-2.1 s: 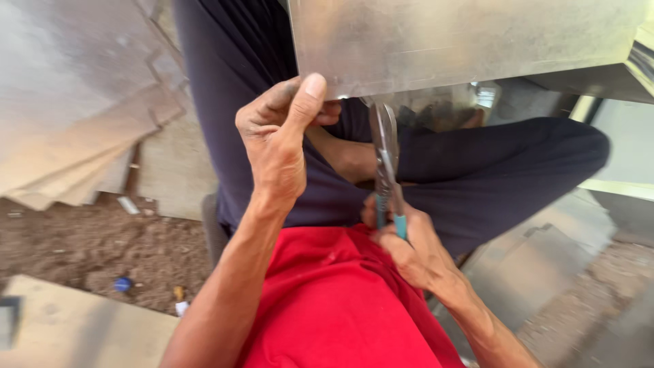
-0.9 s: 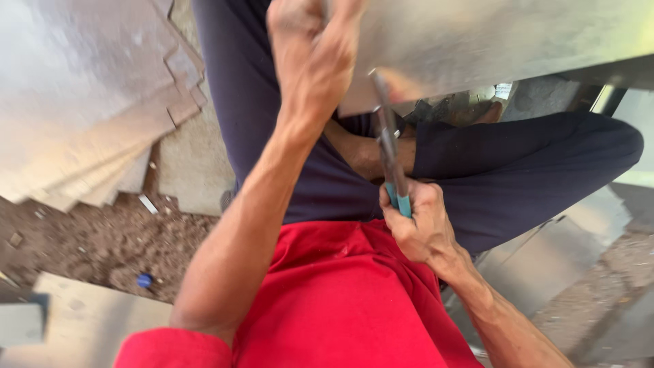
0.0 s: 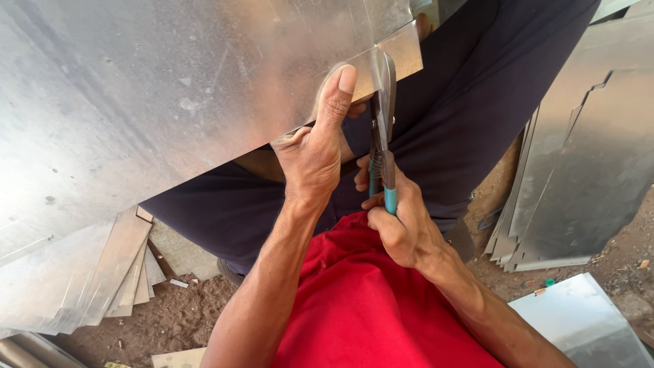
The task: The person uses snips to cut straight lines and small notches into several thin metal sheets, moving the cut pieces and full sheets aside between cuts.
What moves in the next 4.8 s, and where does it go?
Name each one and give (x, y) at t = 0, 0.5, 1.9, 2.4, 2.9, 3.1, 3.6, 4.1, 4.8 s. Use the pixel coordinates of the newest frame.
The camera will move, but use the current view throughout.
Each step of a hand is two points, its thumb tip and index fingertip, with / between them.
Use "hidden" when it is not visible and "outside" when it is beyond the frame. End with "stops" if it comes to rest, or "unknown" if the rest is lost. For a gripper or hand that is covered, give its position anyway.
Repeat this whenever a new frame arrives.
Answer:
tin snips with teal handles: (383, 138) (378, 134) (267, 200) (375, 147) (308, 154) (298, 148) (308, 135) (373, 150) (371, 119)
thin metal sheet: (179, 92) (179, 102) outside stops
thin metal sheet: hidden hidden outside outside outside outside outside (157, 85) (175, 95)
left hand: (347, 85)/(347, 70) (345, 93)/(341, 77) outside (4, 37)/outside (193, 128)/(201, 115) (188, 136)/(194, 123) (148, 43)/(179, 82) (309, 78)/(316, 65) (329, 85)/(325, 63)
right hand: (377, 215)/(360, 168) (372, 197)/(366, 189) (313, 248)/(300, 247) (373, 204)/(360, 196) (335, 224)/(305, 188) (328, 226)/(299, 186) (334, 200)/(331, 199) (375, 220)/(352, 173) (368, 192)/(361, 185)

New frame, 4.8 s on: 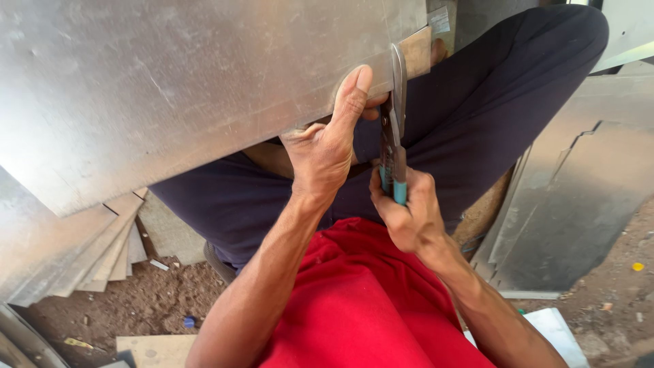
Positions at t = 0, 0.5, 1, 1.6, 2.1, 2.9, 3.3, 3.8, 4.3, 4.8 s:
tin snips with teal handles: (393, 128) (414, 142) (338, 171) (303, 160) (317, 154) (374, 143) (381, 135) (400, 141) (322, 164) (289, 148)
thin metal sheet: (199, 82) (173, 85) (343, 0) (342, 8) (349, 10) (176, 77) (175, 79) (143, 78) outside outside
left hand: (364, 90)/(361, 69) (365, 86)/(358, 67) (201, 149)/(205, 135) (206, 140)/(212, 130) (158, 54)/(186, 96) (338, 91)/(338, 78) (343, 91)/(340, 76) (158, 128)/(157, 118) (189, 139)/(197, 128) (180, 140)/(187, 128)
right hand: (383, 198)/(376, 191) (408, 207)/(401, 202) (360, 236)/(341, 213) (325, 232)/(307, 201) (338, 214)/(341, 216) (364, 216)/(349, 174) (370, 198)/(367, 188) (397, 207)/(388, 200) (343, 235)/(324, 209) (317, 218)/(295, 188)

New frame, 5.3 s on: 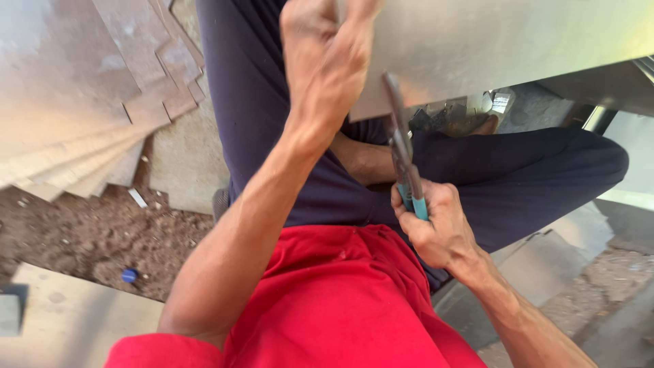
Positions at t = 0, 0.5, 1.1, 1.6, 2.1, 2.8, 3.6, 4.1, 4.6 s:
tin snips with teal handles: (403, 151) (460, 197) (461, 172) (453, 182) (458, 177) (390, 135) (414, 155) (454, 163) (452, 158)
thin metal sheet: (490, 46) (329, 26) (330, 46) (332, 38) (319, 19) (499, 41) (502, 48) (340, 1) (338, 13)
left hand: outside/(352, 49) (456, 111)/(453, 108) (471, 122)/(471, 108) (490, 100)/(466, 97) (237, 29)/outside (370, 72)/(369, 62) outside/(370, 39) (481, 100)/(480, 89) (478, 106)/(479, 97)
right hand: (405, 211)/(400, 210) (435, 254)/(423, 210) (437, 231)/(428, 202) (450, 223)/(446, 210) (440, 226)/(434, 224) (379, 211)/(364, 166) (419, 215)/(402, 199) (422, 216)/(417, 174) (418, 209)/(409, 200)

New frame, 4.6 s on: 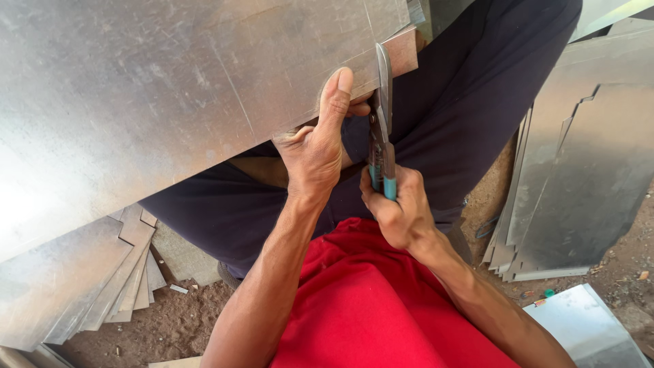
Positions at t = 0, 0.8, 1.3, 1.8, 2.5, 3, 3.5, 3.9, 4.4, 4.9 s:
tin snips with teal handles: (382, 128) (321, 143) (237, 236) (356, 140) (315, 155) (322, 144) (398, 166) (404, 138) (399, 137) (422, 153)
thin metal sheet: (179, 92) (81, 117) outside (30, 261) stops
thin metal sheet: hidden outside outside outside outside outside (221, 59) (204, 81) (201, 98) (139, 80)
left hand: (346, 85)/(346, 72) outside/(11, 201) outside outside (220, 133)/(224, 121) (218, 132)/(222, 125) (263, 89)/(274, 81) (370, 88)/(371, 75) (369, 99)/(367, 83) (31, 182)/(25, 139)
right hand: (375, 199)/(367, 191) (340, 203)/(326, 198) (292, 262)/(289, 260) (379, 204)/(366, 202) (343, 231)/(316, 193) (350, 205)/(342, 202) (407, 229)/(379, 188) (395, 212)/(379, 171) (394, 199)/(389, 197) (425, 210)/(419, 208)

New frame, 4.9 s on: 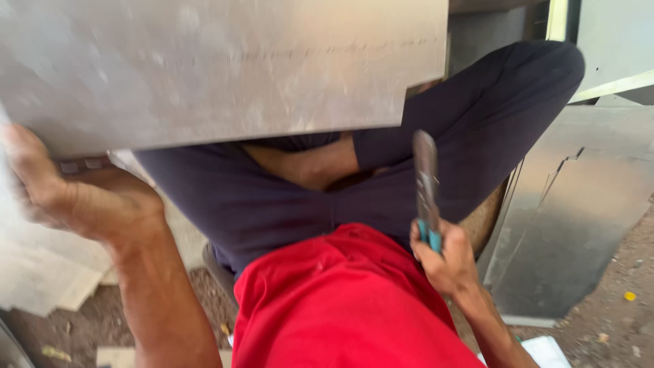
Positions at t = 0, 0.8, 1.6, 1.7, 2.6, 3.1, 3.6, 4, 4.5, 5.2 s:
tin snips with teal handles: (427, 192) (342, 167) (384, 190) (417, 185) (403, 163) (421, 185) (408, 180) (359, 178) (337, 149) (378, 168)
thin metal sheet: (220, 66) (397, 56) (302, 68) (251, 58) (236, 88) (222, 74) (301, 49) (376, 25) (379, 27) (308, 60)
left hand: (90, 127)/(94, 90) (282, 126)/(283, 117) (287, 87)/(292, 138) (348, 105)/(345, 124) (389, 122)/(391, 111) (427, 87)/(401, 81) unknown
right hand: (420, 244)/(414, 241) (354, 235)/(337, 205) (402, 242)/(385, 226) (403, 247)/(392, 211) (384, 227)/(376, 217) (409, 234)/(403, 226) (403, 229)/(395, 225) (368, 243)/(347, 215) (352, 218)/(334, 187) (403, 222)/(380, 203)

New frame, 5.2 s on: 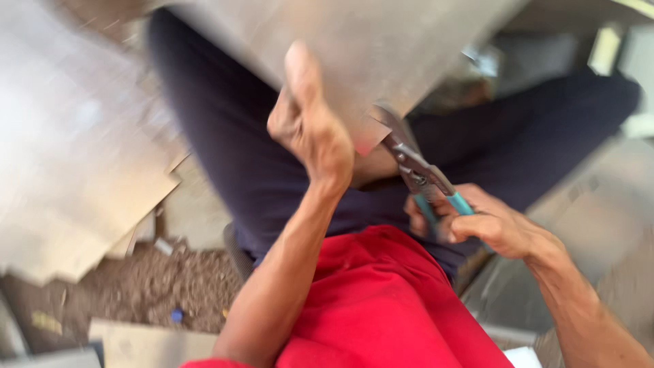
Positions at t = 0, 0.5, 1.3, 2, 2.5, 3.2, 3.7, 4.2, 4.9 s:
tin snips with teal handles: (417, 169) (436, 151) (434, 160) (393, 178) (357, 159) (398, 179) (434, 163) (441, 159) (428, 159)
thin metal sheet: (353, 51) (287, 59) (249, 61) (400, 52) (375, 49) (371, 50) (289, 41) (302, 51) (227, 24)
left hand: (317, 57)/(336, 69) (423, 87)/(424, 79) (419, 78)/(394, 70) (288, 122)/(289, 107) (293, 115)/(296, 110) (303, 69)/(316, 82) (436, 102)/(432, 94) (437, 110)/(434, 102) (209, 61)/(208, 51)
right hand: (443, 225)/(416, 204) (421, 220)/(404, 174) (447, 209)/(445, 198) (402, 244)/(384, 225) (369, 228)/(349, 194) (418, 231)/(394, 204) (411, 226)/(400, 187) (421, 219)/(410, 206) (411, 223)/(397, 213)

